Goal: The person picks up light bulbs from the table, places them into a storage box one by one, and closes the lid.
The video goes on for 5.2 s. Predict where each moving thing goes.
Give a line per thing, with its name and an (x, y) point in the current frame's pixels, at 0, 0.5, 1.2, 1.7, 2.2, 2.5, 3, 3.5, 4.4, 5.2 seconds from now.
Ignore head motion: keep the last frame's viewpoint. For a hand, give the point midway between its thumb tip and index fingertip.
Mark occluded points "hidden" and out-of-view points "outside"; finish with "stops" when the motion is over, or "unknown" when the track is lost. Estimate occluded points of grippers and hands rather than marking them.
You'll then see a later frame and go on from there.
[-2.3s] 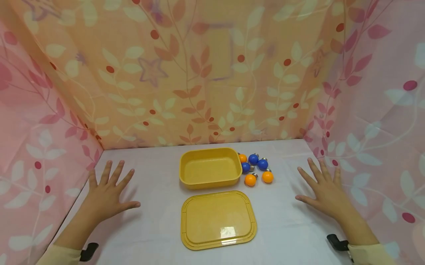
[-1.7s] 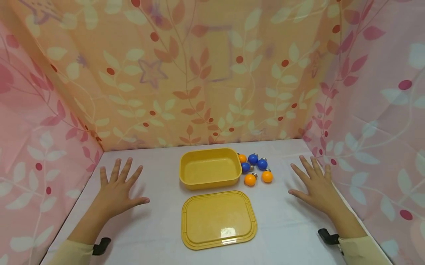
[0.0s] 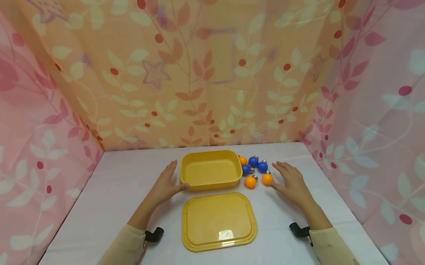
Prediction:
orange light bulb: (267, 179) (267, 179) (267, 180) (267, 176) (255, 163) (238, 159) (216, 157) (201, 164) (196, 182) (196, 182)
right hand: (271, 176) (267, 177) (267, 180) (267, 178) (254, 164) (237, 159) (214, 156) (200, 165) (197, 171) (219, 164)

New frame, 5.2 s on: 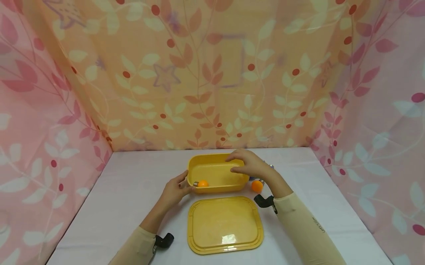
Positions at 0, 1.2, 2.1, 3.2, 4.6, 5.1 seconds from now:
orange light bulb: (257, 186) (257, 186) (257, 187) (256, 184) (237, 160) (211, 158)
right hand: (227, 166) (252, 175) (258, 184) (255, 184) (233, 159) (209, 158)

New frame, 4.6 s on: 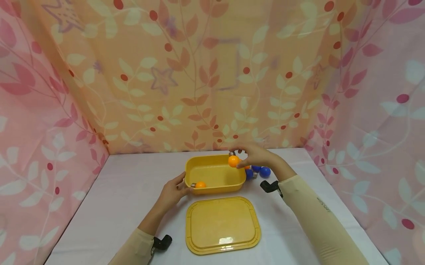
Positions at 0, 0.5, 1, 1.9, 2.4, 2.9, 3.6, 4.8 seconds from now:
orange light bulb: (234, 160) (209, 159) (199, 169) (193, 177) stops
right hand: (230, 160) (206, 159) (195, 168) (199, 168) (212, 162) (232, 167) (251, 162) (266, 169)

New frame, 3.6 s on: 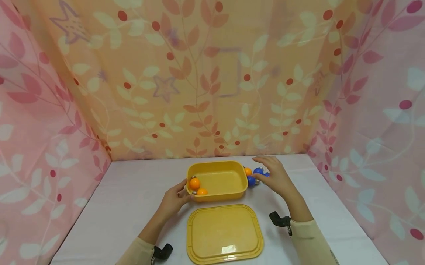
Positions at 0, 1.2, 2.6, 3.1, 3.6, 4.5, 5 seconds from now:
blue light bulb: (267, 176) (268, 177) (271, 174) (271, 172) (263, 167) (243, 160) (232, 164)
right hand: (253, 168) (268, 175) (271, 175) (270, 172) (263, 168) (242, 161) (232, 165)

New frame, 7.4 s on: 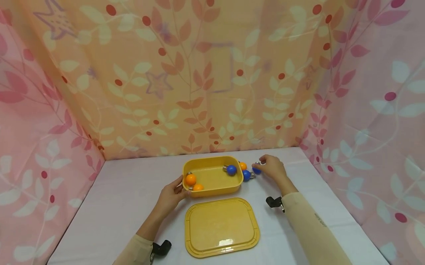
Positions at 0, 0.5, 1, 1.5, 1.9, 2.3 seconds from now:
blue light bulb: (256, 169) (257, 168) (257, 167) (257, 158) (252, 152) hidden
right hand: (257, 163) (258, 168) (258, 167) (258, 159) (251, 153) unknown

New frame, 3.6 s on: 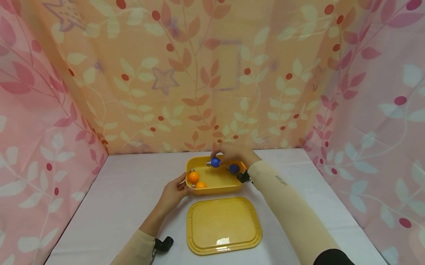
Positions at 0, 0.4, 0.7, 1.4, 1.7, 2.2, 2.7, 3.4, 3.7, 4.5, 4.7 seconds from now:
blue light bulb: (215, 162) (210, 164) stops
right hand: (214, 163) (209, 166) (206, 167) (217, 156) (224, 156) (242, 159) (252, 168) (255, 174) (255, 176) (257, 173) (257, 169)

